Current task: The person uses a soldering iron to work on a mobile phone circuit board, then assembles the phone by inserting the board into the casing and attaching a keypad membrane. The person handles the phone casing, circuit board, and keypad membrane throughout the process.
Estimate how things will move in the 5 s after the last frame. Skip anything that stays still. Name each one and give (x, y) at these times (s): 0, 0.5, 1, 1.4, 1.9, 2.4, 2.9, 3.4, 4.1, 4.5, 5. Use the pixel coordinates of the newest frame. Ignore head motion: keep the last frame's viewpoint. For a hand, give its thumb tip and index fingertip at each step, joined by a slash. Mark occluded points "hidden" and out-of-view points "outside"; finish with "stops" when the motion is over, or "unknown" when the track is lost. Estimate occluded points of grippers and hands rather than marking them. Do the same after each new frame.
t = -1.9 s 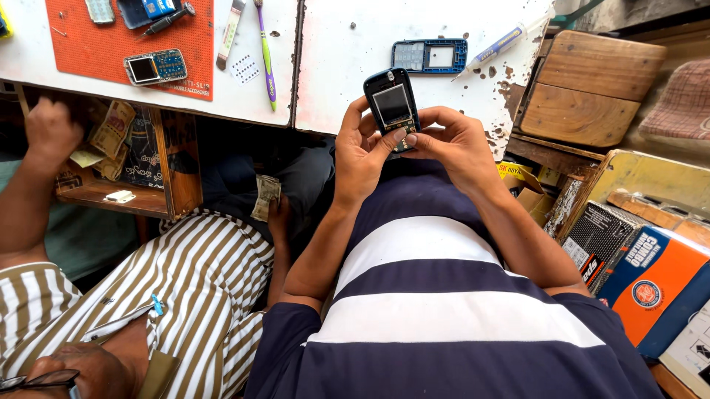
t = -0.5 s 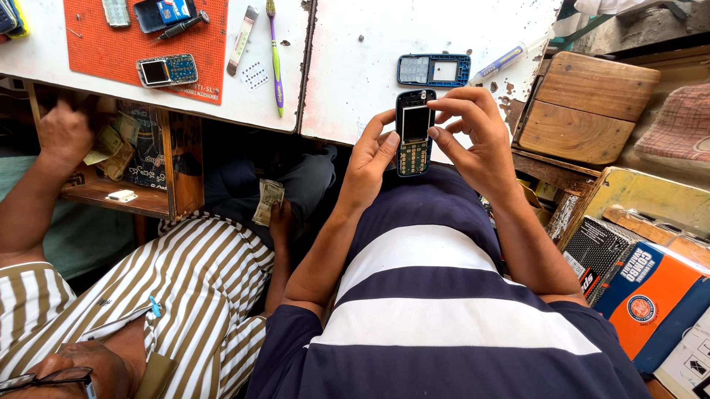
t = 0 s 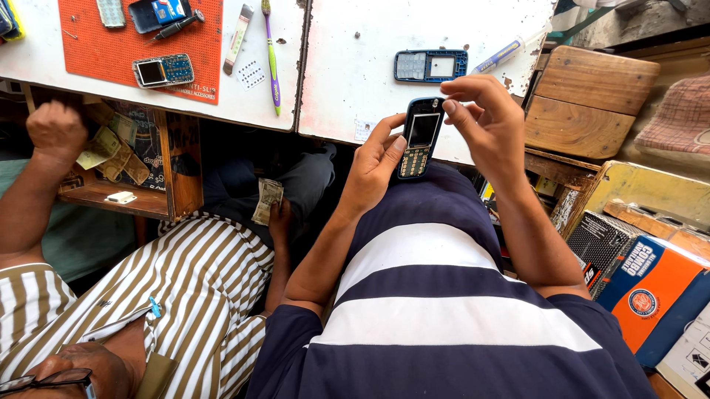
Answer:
blue phone casing with circuit board and screen: (419, 137) (421, 143) (424, 146) (422, 173) (420, 194) (419, 192) (420, 193) (418, 196) (403, 193) (385, 194) (342, 191)
left hand: (401, 139)/(410, 116) (406, 141)/(414, 119) (406, 145)/(415, 123) (408, 149)/(421, 133) (415, 173)/(422, 156) (404, 170)/(415, 148) (405, 183)/(419, 154) (410, 178)/(417, 159) (386, 194)/(396, 154) (370, 210)/(365, 157) (335, 209)/(312, 162)
right hand: (442, 107)/(443, 88) (445, 112)/(443, 96) (443, 115)/(441, 101) (436, 145)/(431, 133) (432, 169)/(433, 160) (442, 175)/(431, 160) (436, 177)/(431, 166) (434, 175)/(430, 170) (421, 182)/(414, 163) (403, 186)/(392, 164) (374, 134)/(374, 108)

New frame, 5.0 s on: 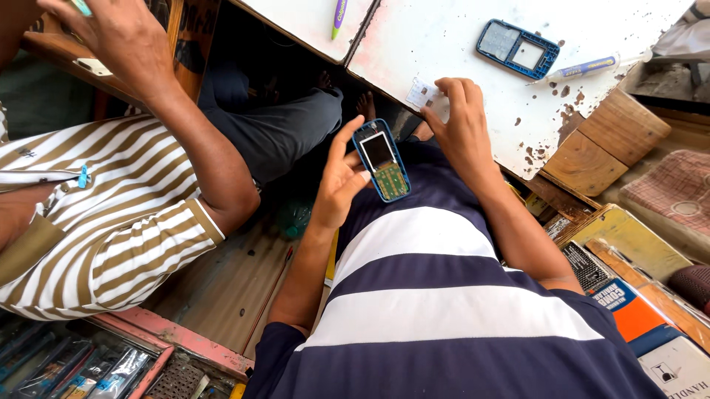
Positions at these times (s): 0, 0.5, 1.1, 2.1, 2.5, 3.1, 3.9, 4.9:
blue phone casing with circuit board and screen: (382, 161) (369, 145) (365, 140) (413, 86) (435, 85) (443, 87) stops
white keypad membrane: (424, 96) (424, 96) (428, 98) (427, 117) (444, 115) (453, 116) stops
left hand: (368, 177)/(358, 119) (351, 158)/(343, 102) (349, 151)/(340, 97) (406, 125)/(382, 47) (424, 125)/(408, 49) (430, 127)/(416, 52) (435, 120)/(414, 53) (435, 121)/(416, 54)
right hand: (426, 113)/(439, 85) (430, 109)/(437, 83) (438, 97)/(441, 87) (444, 131)/(447, 122) (456, 129)/(460, 118) (463, 128)/(469, 117) (459, 127)/(465, 116) (461, 125)/(468, 104)

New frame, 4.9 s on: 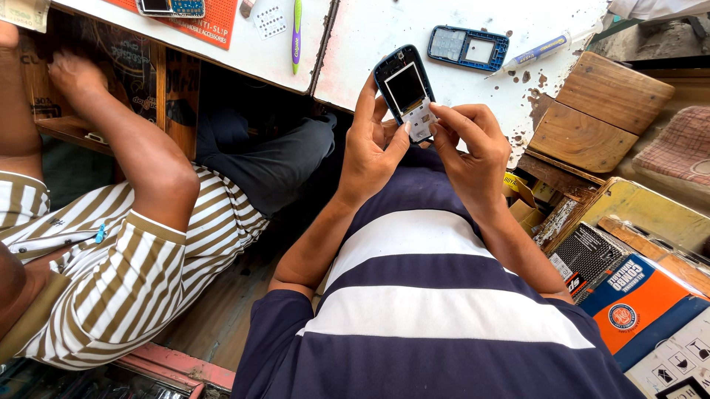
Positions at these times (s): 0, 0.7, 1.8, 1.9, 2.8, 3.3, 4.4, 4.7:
blue phone casing with circuit board and screen: (407, 94) (408, 94) (404, 92) (401, 90) (412, 92) (423, 96) (424, 99) (419, 98)
white keypad membrane: (419, 121) (421, 122) (416, 119) (415, 117) (423, 119) (430, 123) (431, 130) (423, 126)
left hand: (407, 126)/(376, 66) (407, 125)/(378, 65) (404, 124)/(375, 64) (402, 122)/(371, 62) (426, 134)/(381, 60) (428, 137)/(393, 64) (421, 125)/(401, 68) (422, 133)/(396, 64)
right hand: (432, 126)/(433, 105) (431, 128)/(433, 106) (457, 120)/(462, 103) (462, 120)/(467, 103) (438, 126)/(444, 109) (437, 128)/(446, 107) (442, 119)/(445, 110) (434, 137)/(439, 109)

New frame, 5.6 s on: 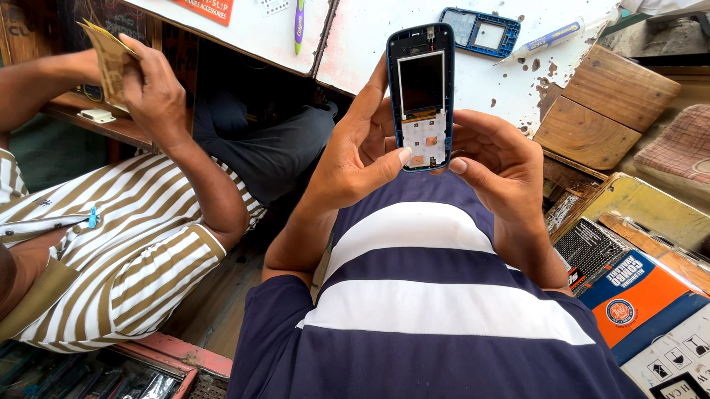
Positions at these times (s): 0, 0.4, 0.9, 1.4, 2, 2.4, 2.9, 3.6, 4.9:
blue phone casing with circuit board and screen: (422, 98) (426, 98) (433, 95) (434, 95) (434, 94) (435, 91) (436, 97) (442, 96) (451, 101)
white keypad membrane: (425, 141) (429, 140) (437, 135) (438, 135) (438, 134) (439, 130) (438, 138) (446, 129) (460, 120)
left hand: (398, 158)/(388, 58) (404, 161)/(391, 61) (410, 159)/(395, 59) (406, 159)/(396, 62) (406, 159)/(397, 63) (410, 158)/(397, 59) (411, 151)/(404, 64) (434, 142)/(411, 71) (449, 134)/(436, 93)
right hand: (453, 162)/(453, 114) (448, 162)/(461, 106) (450, 151)/(471, 106) (453, 151)/(471, 107) (447, 155)/(483, 112) (429, 157)/(449, 131) (436, 158)/(454, 133) (455, 130)/(471, 109) (468, 112)/(480, 100)

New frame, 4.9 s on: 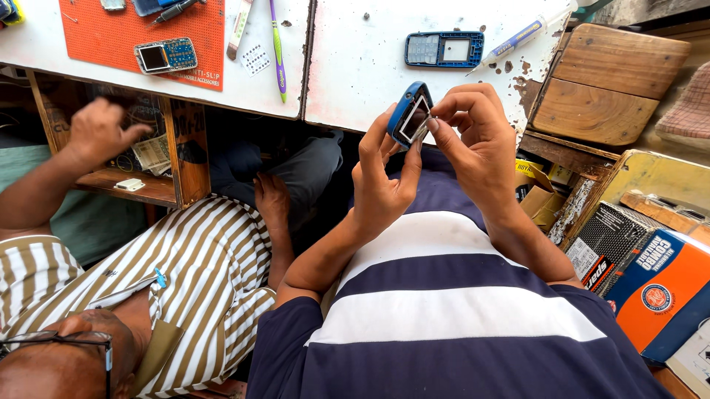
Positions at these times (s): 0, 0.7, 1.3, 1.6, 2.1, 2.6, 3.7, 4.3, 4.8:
blue phone casing with circuit board and screen: (409, 116) (405, 113) (392, 109) (384, 112) (378, 112) (395, 87) (404, 92) stops
white keypad membrane: (423, 132) (417, 134) (405, 129) (400, 129) (392, 129) (396, 126) (410, 127) stops
left hand: (417, 145)/(390, 113) (412, 145)/(378, 101) (405, 125)/(382, 98) (394, 123)/(386, 102) (391, 125)/(391, 97) (392, 128)/(373, 71) (394, 141)/(383, 83) stops
right hand: (429, 123)/(436, 111) (424, 125)/(432, 113) (417, 124)/(419, 115) (405, 132)/(406, 122) (403, 127)/(409, 117) (411, 129)/(414, 121) (425, 117)/(435, 108) (415, 129)/(414, 115) (417, 130)/(418, 117)

